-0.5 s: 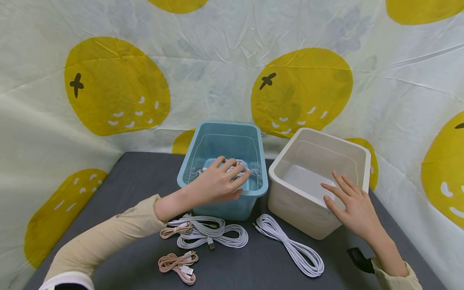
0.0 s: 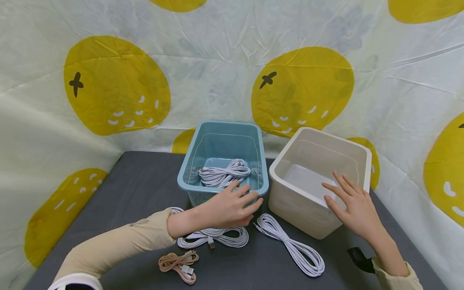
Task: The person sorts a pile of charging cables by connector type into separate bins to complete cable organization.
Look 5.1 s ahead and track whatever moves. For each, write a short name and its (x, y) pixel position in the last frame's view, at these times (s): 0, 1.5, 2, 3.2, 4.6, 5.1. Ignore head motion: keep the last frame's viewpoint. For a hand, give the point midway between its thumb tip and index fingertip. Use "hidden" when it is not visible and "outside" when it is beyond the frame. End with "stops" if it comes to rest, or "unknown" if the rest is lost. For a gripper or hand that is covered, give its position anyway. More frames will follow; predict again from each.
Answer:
left hand: (262, 209) (281, 237) (282, 236) (284, 241) stops

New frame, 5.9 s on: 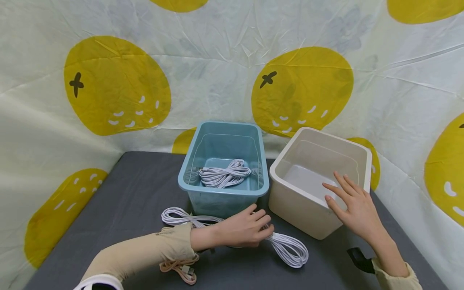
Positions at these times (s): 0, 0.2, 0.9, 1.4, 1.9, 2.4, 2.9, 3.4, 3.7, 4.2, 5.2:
white coiled cable: (276, 239) (271, 235) (261, 214) (245, 193) (231, 167) (225, 140) (226, 129) (224, 131) (224, 132) (223, 171) (223, 171)
left hand: (273, 236) (269, 231) (258, 212) (242, 191) (227, 165) (222, 138) (223, 126) (222, 128) (222, 129) (226, 131) (228, 152)

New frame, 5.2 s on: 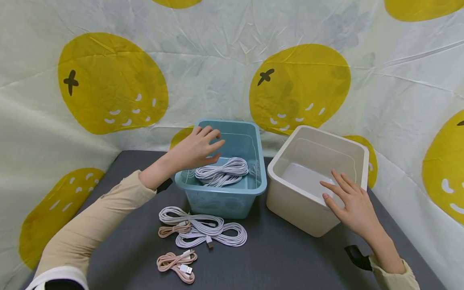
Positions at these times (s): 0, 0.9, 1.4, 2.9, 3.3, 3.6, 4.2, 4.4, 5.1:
left hand: (226, 151) (224, 189) (223, 215) (210, 229) (208, 230) (207, 229) stops

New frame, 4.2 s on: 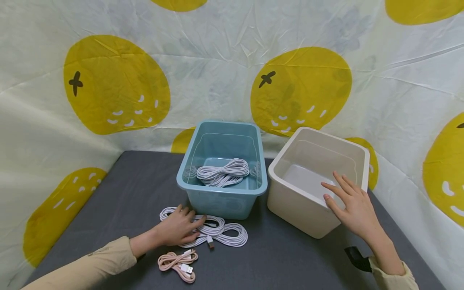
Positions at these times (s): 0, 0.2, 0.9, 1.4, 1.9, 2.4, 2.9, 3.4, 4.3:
white coiled USB cable: (191, 220) (191, 220) (190, 220) (189, 220) (190, 220) (192, 219) (187, 208) (188, 181) (214, 134)
left hand: (207, 228) (207, 226) (208, 226) (211, 228) (211, 227) (214, 226) (211, 214) (213, 186) (235, 138)

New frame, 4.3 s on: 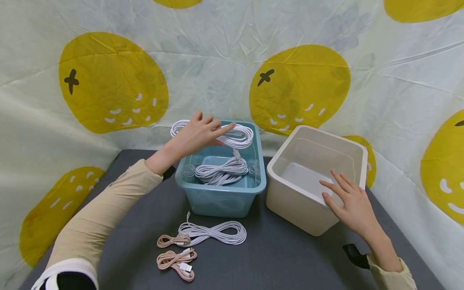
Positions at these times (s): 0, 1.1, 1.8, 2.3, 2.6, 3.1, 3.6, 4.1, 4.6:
white coiled USB cable: (212, 133) (223, 164) stops
left hand: (233, 137) (239, 128) (229, 138) (223, 154) (222, 166) (221, 186) (221, 204) (222, 222) (220, 230)

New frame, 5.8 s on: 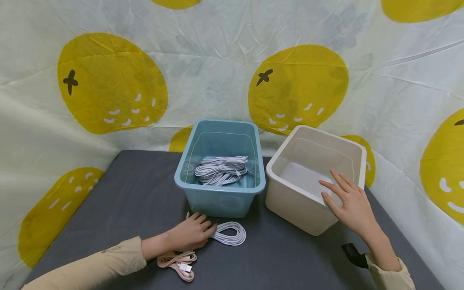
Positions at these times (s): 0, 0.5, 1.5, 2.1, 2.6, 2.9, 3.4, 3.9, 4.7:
white figure-eight cable: (212, 233) (211, 231) (215, 225) (214, 215) (207, 195) (206, 175) (215, 149) (220, 130) (224, 124)
left hand: (218, 235) (217, 233) (220, 230) (219, 221) (212, 199) (211, 181) (220, 149) (226, 128) (228, 124)

